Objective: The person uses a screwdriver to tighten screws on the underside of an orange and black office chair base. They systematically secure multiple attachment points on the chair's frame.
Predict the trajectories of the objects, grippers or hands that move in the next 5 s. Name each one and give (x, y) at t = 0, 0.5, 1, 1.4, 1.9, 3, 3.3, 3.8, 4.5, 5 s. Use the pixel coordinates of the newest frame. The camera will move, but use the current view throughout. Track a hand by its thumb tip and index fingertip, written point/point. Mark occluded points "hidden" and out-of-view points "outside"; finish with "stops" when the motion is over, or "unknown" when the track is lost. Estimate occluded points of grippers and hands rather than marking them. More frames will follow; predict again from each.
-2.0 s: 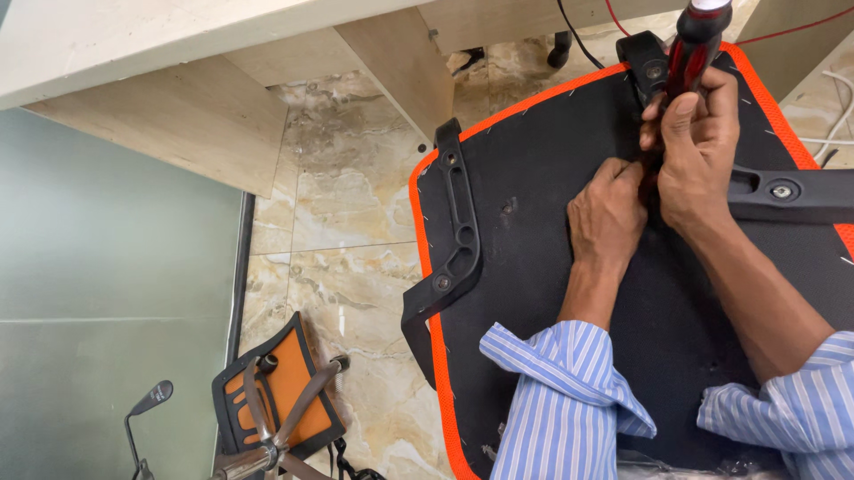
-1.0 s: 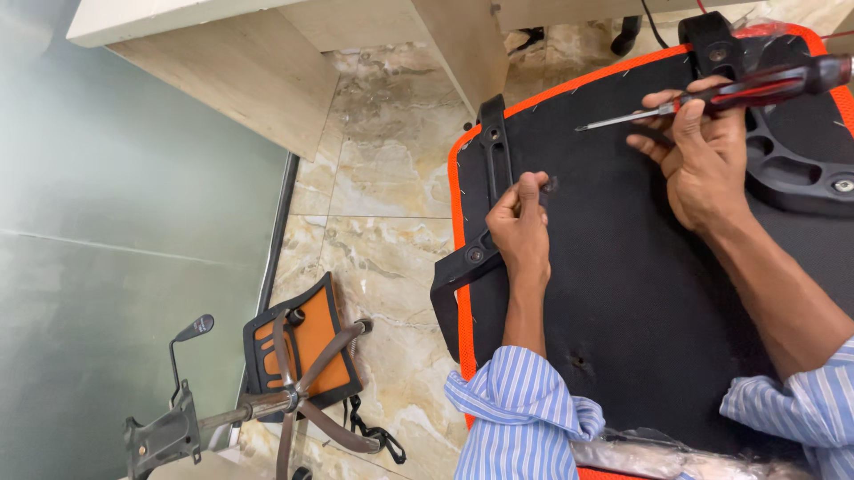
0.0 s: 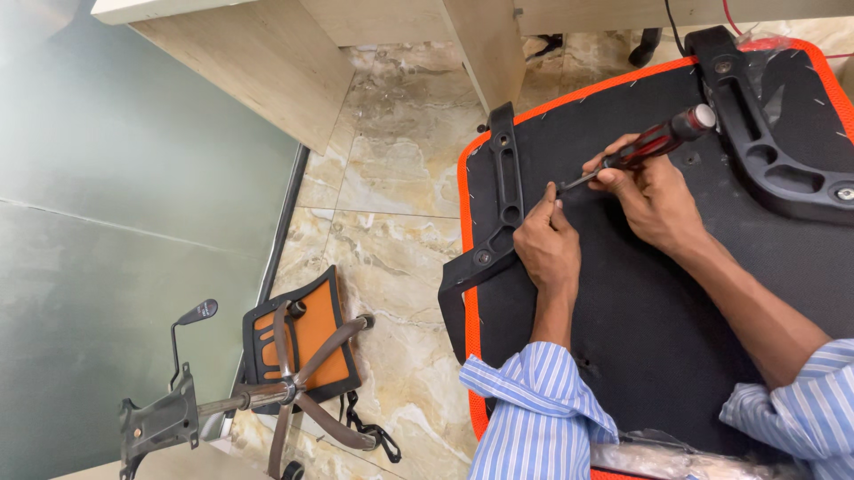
red and black screwdriver: (643, 147) (624, 155) (538, 133) (571, 140) (554, 135) (576, 110) (591, 112) (603, 102) (592, 105) (587, 102)
left hand: (557, 201)/(551, 184) (554, 203)/(552, 183) (552, 173)/(556, 183) (577, 180)/(570, 191) (579, 183)/(571, 198) (581, 161)/(573, 178) (591, 167)/(579, 177) (597, 177)/(581, 172) (592, 172)/(584, 171) (590, 169)/(583, 168)
right hand: (604, 171)/(609, 155) (581, 179)/(591, 168) (524, 163)/(559, 148) (541, 152)/(581, 92) (518, 153)/(552, 108) (543, 130)/(586, 100) (570, 135)/(599, 97) (586, 123)/(608, 92) (563, 128)/(603, 90) (557, 133)/(598, 87)

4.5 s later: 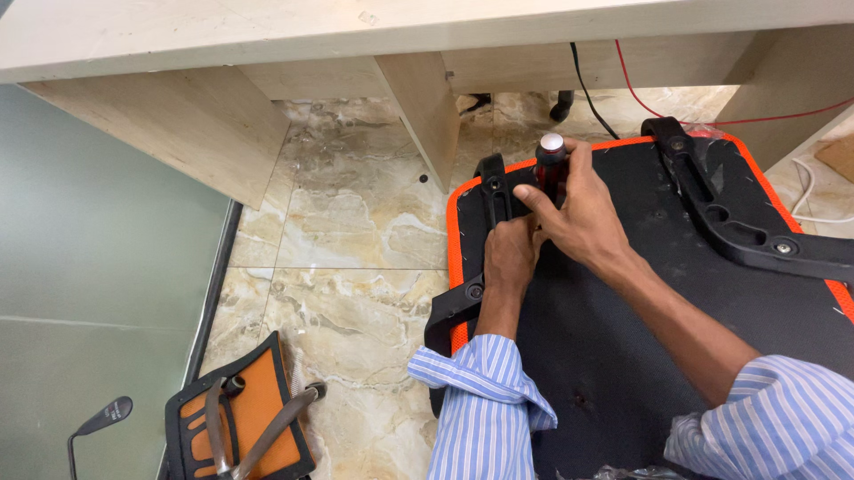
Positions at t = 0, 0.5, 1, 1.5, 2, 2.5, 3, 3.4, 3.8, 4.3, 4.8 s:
red and black screwdriver: (550, 167) (546, 165) (559, 176) (566, 179) (546, 174) (544, 172) (568, 177) (563, 179) (566, 180) (558, 174) (560, 186)
right hand: (525, 190)/(558, 152) (520, 196)/(555, 151) (532, 200)/(566, 172) (543, 200)/(566, 174) (543, 199)/(557, 154) (531, 197)/(551, 159) (538, 194)/(566, 171) (536, 200)/(560, 175) (540, 197)/(557, 170) (542, 195)/(555, 160) (532, 204)/(553, 187)

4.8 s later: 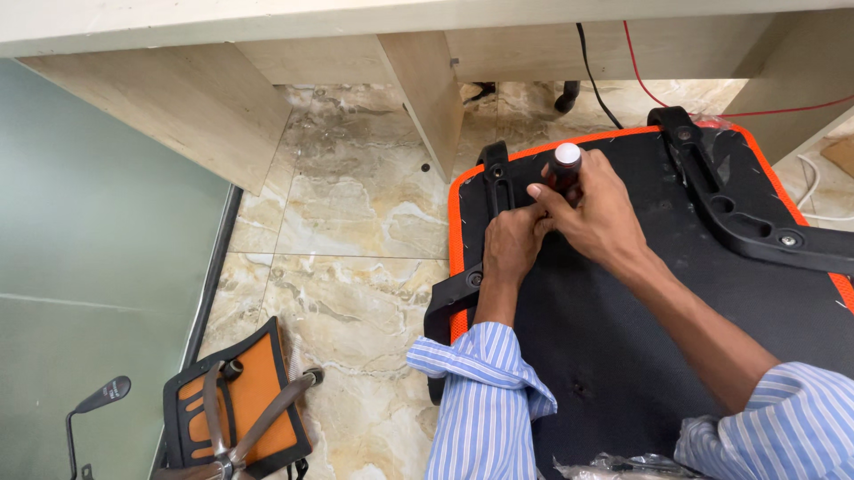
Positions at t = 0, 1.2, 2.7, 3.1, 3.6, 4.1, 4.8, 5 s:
red and black screwdriver: (563, 175) (564, 160) (581, 175) (572, 159) (578, 158) (578, 152) (572, 162) (574, 165)
left hand: (558, 219)/(548, 214) (561, 215)/(548, 206) (563, 217)/(551, 207) (561, 210)/(552, 203) (561, 206)/(555, 199) (560, 207)/(555, 194) (560, 211)/(552, 204) (566, 214)/(550, 203)
right hand: (535, 192)/(556, 176) (545, 180)/(570, 140) (537, 191)/(570, 157) (540, 186)/(575, 153) (549, 176)/(573, 132) (555, 173)/(585, 137) (542, 185)/(570, 150) (542, 187)/(578, 150)

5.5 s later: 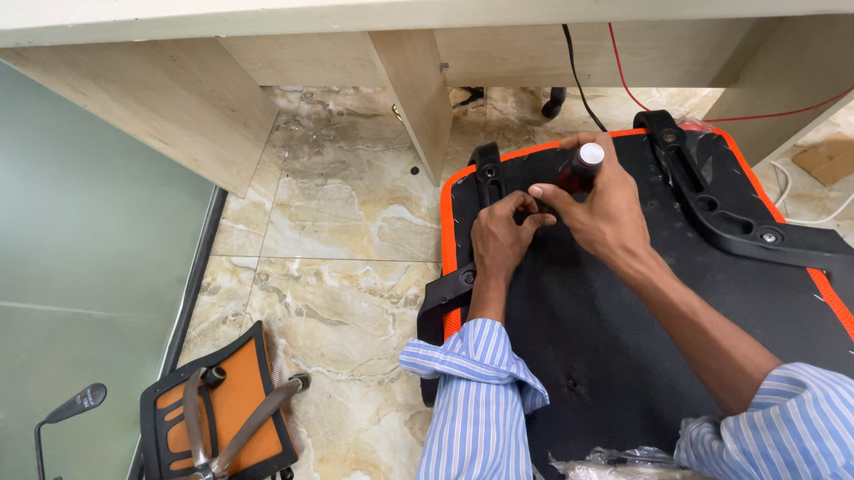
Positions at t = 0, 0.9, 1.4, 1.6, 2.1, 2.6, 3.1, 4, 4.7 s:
red and black screwdriver: (578, 175) (561, 164) (561, 164) (560, 171) (556, 165) (566, 160) (560, 166) (566, 181) (561, 174)
left hand: (550, 220)/(532, 215) (548, 213)/(541, 209) (550, 220)/(540, 208) (553, 218)/(540, 211) (547, 212)/(541, 211) (549, 208)/(544, 200) (548, 211)/(546, 205) (550, 217)/(534, 213) (550, 221)/(532, 216)

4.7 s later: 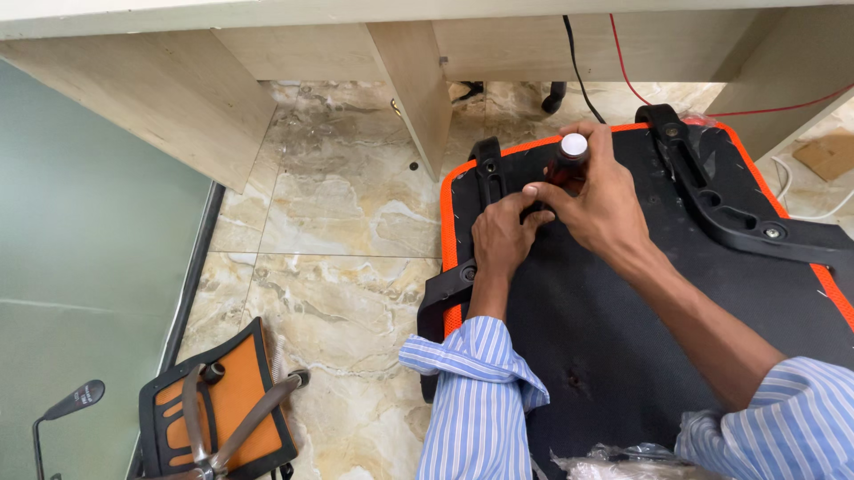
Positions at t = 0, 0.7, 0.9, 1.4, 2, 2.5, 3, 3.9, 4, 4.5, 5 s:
left hand: (551, 215)/(533, 210) (551, 205)/(544, 196) (554, 212)/(538, 206) (554, 205)/(545, 201) (554, 211)/(537, 205) (555, 209)/(540, 202) (554, 209)/(540, 203) (558, 208)/(540, 198) (557, 205)/(547, 190) (557, 207)/(539, 197) (555, 207)/(538, 203)
right hand: (532, 188)/(568, 142) (542, 176)/(570, 133) (535, 176)/(564, 141) (531, 174)/(565, 141) (539, 174)/(570, 135) (538, 172)/(571, 131) (536, 171)/(567, 127) (539, 176)/(581, 126) (538, 172)/(581, 117) (536, 174)/(564, 140) (535, 177)/(563, 140)

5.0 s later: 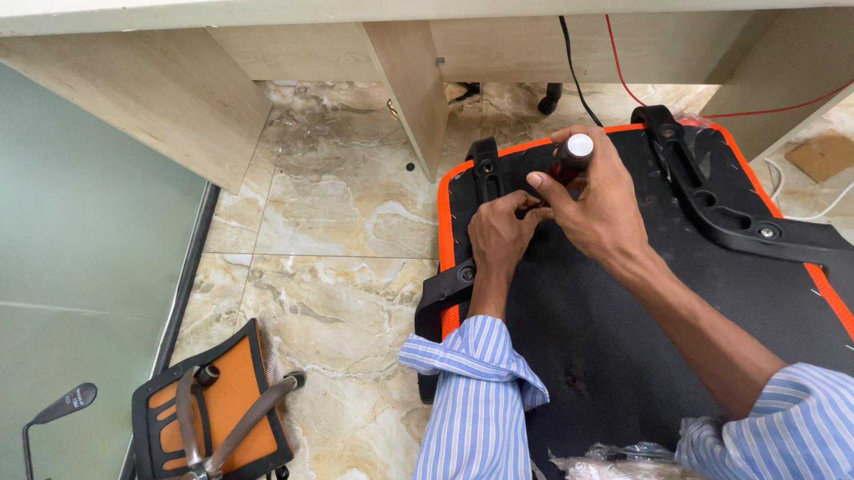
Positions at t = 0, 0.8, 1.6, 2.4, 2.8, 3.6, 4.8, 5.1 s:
red and black screwdriver: (568, 164) (567, 154) (571, 157) (568, 162) (557, 155) (559, 157) (559, 146) (554, 157)
right hand: (533, 180)/(560, 143) (540, 170)/(574, 125) (537, 175)/(576, 123) (538, 181)/(579, 131) (538, 178)/(566, 124) (544, 172)/(568, 130) (550, 161)/(578, 101) (530, 175)/(569, 116)

